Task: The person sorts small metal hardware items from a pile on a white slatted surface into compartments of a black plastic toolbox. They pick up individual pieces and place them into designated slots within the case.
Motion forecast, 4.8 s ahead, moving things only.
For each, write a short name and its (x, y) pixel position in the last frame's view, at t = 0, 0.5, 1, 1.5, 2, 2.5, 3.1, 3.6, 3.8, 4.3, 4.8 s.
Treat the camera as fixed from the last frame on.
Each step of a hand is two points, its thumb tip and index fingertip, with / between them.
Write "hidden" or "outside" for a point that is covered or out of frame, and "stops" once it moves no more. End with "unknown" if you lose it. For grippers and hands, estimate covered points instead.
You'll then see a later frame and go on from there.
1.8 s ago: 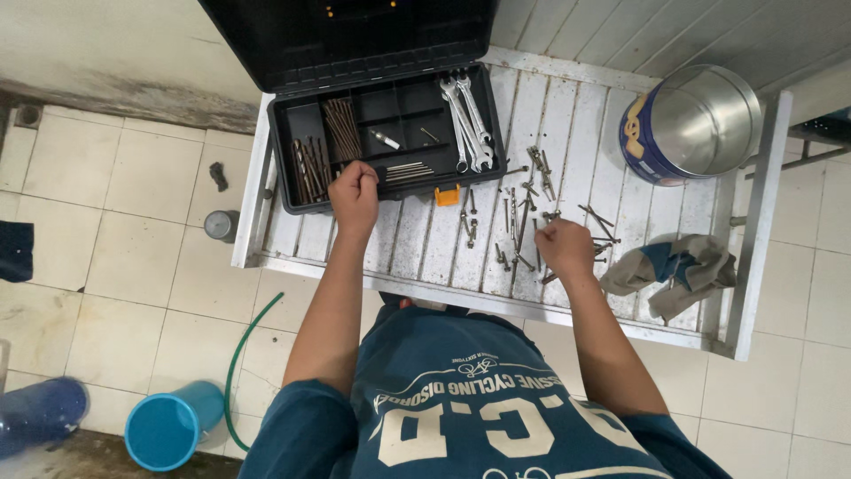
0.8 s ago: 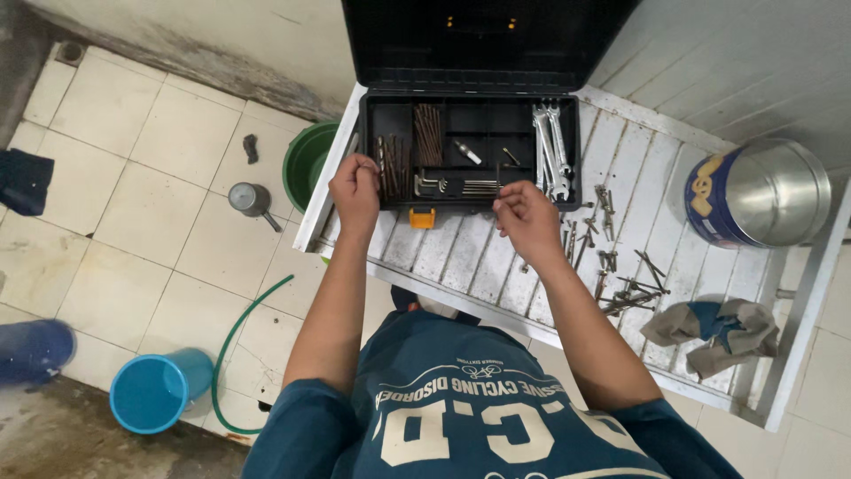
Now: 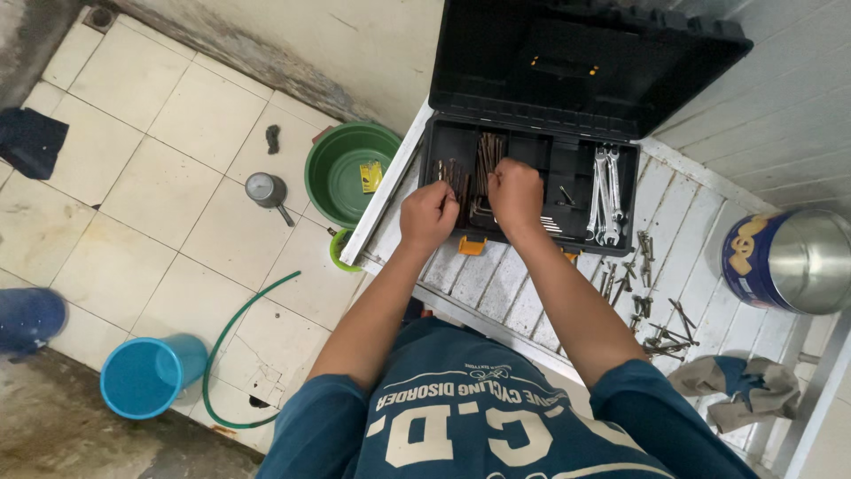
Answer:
rusty nail: hidden hidden (633, 309) (625, 295) (620, 287) (636, 261) (531, 173) (499, 149) (499, 150) hidden hidden
left hand: (450, 197)/(448, 199) (451, 195)/(450, 197) (452, 188)/(457, 192) (466, 194)/(474, 202) (465, 196)/(472, 203) (461, 193)/(470, 201) (446, 191)/(449, 193) (448, 192)/(447, 195) (448, 192)/(448, 195) (455, 195)/(455, 197) (460, 194)/(460, 196)
right hand: (492, 175)/(498, 178) (531, 192)/(537, 197) (656, 293)/(653, 293) (621, 299)/(626, 305) (610, 296)/(617, 302) (627, 275)/(629, 278) (522, 193)/(522, 193) (497, 163)/(502, 165) (497, 164)/(502, 167) (522, 194)/(526, 199) (630, 267)/(626, 270)

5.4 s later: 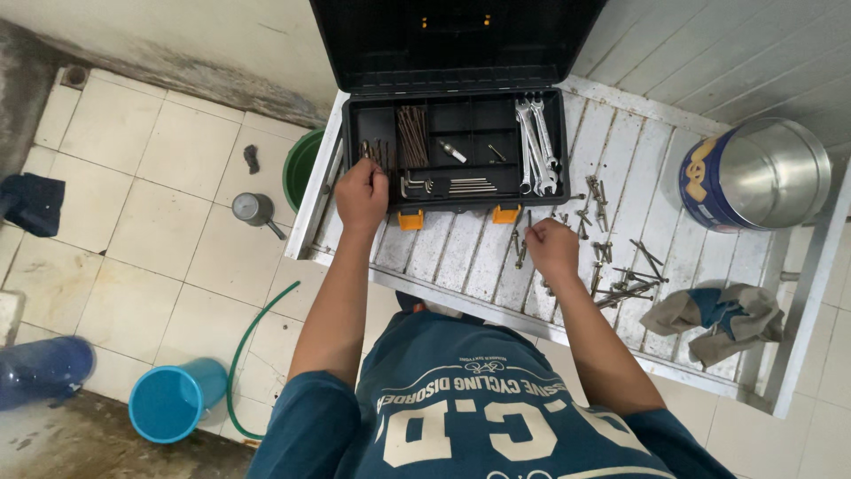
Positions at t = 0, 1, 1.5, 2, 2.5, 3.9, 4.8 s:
small dark bolt: (529, 221) (502, 158) (496, 158) (496, 158) (496, 158) hidden hidden
steel bolt with nut: (516, 239) (516, 239) (516, 239) (516, 239) (516, 236) (491, 154) (493, 154)
right hand: (526, 229)/(532, 233) (512, 166)/(517, 159) (515, 161)/(515, 155) (535, 242)/(535, 236) (511, 236)/(519, 230) (505, 150)/(513, 156) (527, 251)/(531, 238)

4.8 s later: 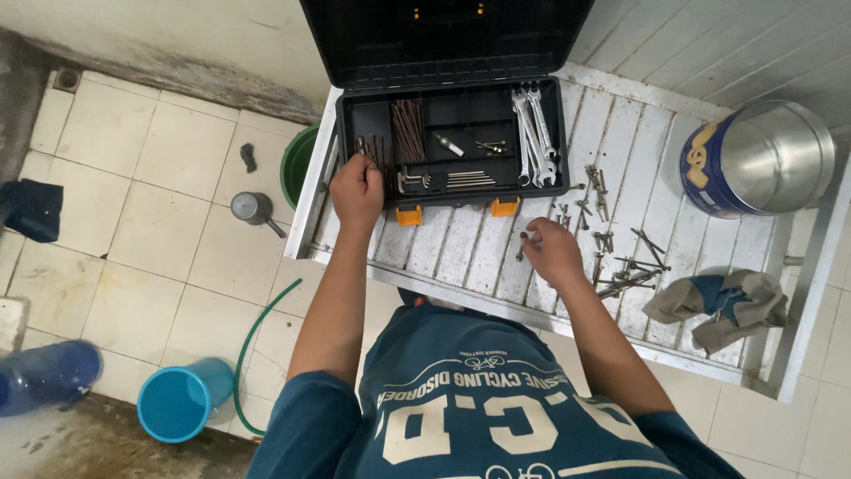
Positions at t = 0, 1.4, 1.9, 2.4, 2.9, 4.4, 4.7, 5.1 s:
short steel bolt: (527, 238) (484, 145) hidden hidden hidden hidden hidden hidden
right hand: (526, 243)/(530, 230) (498, 144)/(504, 144) (527, 168)/(528, 166) (520, 247)/(526, 240) (516, 256)/(519, 248) (544, 163)/(540, 156) (580, 198)/(576, 191) (569, 243)/(573, 243)

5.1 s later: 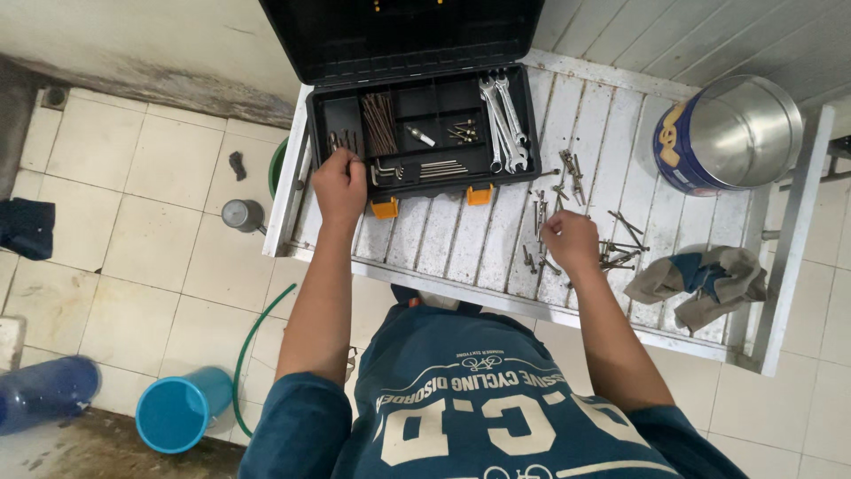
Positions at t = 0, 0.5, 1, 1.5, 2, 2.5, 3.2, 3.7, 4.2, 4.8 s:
silver twist drill bit: (543, 216) (543, 212) (560, 172) (464, 136) (347, 148) stops
thin dark nail: (536, 216) (536, 216) (536, 216) (536, 216) (536, 216) (536, 216) (530, 210) (536, 196) (485, 174) (382, 128)
left hand: (352, 158)/(355, 160) (347, 158)/(351, 162) (339, 155)/(349, 160) (311, 157)/(325, 162) (316, 162)/(328, 165) (327, 161)/(336, 162) (330, 159)/(345, 164) (331, 157)/(343, 160) (329, 161)/(339, 161) (318, 165)/(327, 165)
right hand: (546, 226)/(550, 225) (536, 227)/(542, 231) (555, 194)/(558, 195) (463, 166)/(466, 168) (357, 171)/(367, 173) (388, 176)/(402, 184) (531, 220)/(537, 225) (537, 211)/(539, 210) (475, 185)/(479, 185) (378, 144)/(385, 148)

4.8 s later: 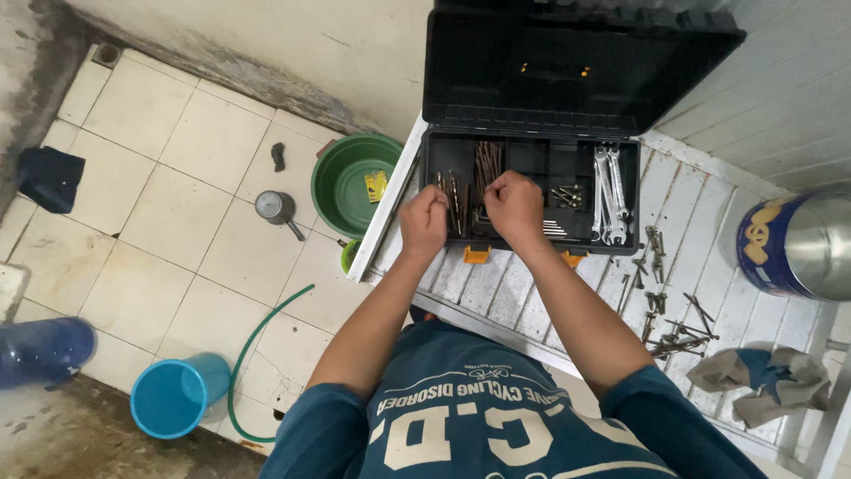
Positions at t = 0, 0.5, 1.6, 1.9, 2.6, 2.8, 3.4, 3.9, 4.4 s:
short metal drill bit: hidden hidden (662, 275) (668, 272) (637, 220) (601, 215) (588, 215) (480, 197) (448, 189)
left hand: (435, 200)/(443, 202) (442, 202)/(449, 203) (455, 201)/(461, 202) (456, 200)/(462, 202) (448, 195)/(455, 197) (432, 188)/(443, 197) (427, 198)/(437, 203) stops
right hand: (490, 188)/(495, 193) (502, 203)/(507, 206) (665, 277)/(668, 278) (670, 278)/(673, 279) (646, 237)/(647, 236) (612, 225)/(612, 222) (594, 197)/(591, 198) (486, 208)/(486, 191) (449, 215)/(449, 207)

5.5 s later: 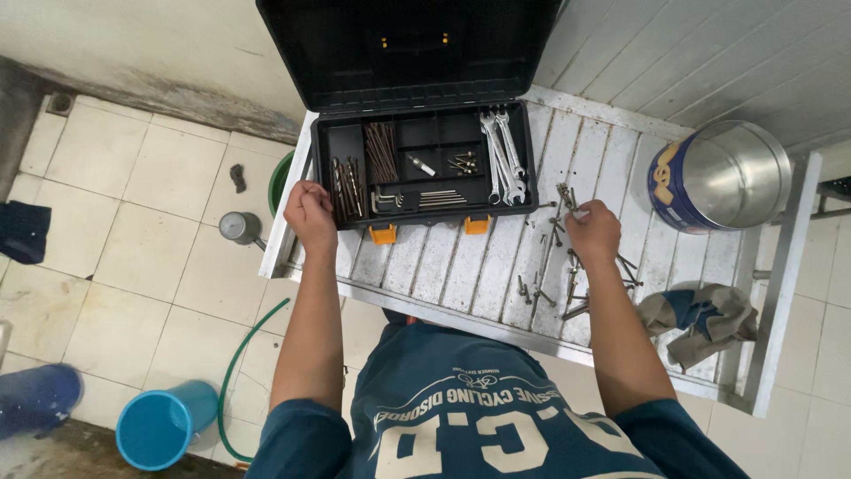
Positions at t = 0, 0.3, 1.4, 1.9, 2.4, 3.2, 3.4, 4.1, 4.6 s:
brass-colored bolt: (573, 201) (574, 201) (521, 180) (461, 163) stops
slender steel screw: hidden hidden (586, 198) (586, 198) (596, 197) (574, 162) (506, 158) hidden hidden
left hand: (310, 188)/(324, 194) (312, 188)/(325, 194) (314, 189)/(328, 193) (325, 192)/(332, 191) (320, 186)/(330, 185) (324, 187)/(332, 185) (329, 185)/(335, 185) stops
right hand: (570, 215)/(583, 209) (571, 213)/(582, 210) (524, 187)/(526, 184) (459, 167)/(464, 159) (598, 205)/(599, 205) (575, 176)/(576, 176) (515, 170)/(518, 170) (499, 169)/(502, 168) (589, 204)/(589, 201)

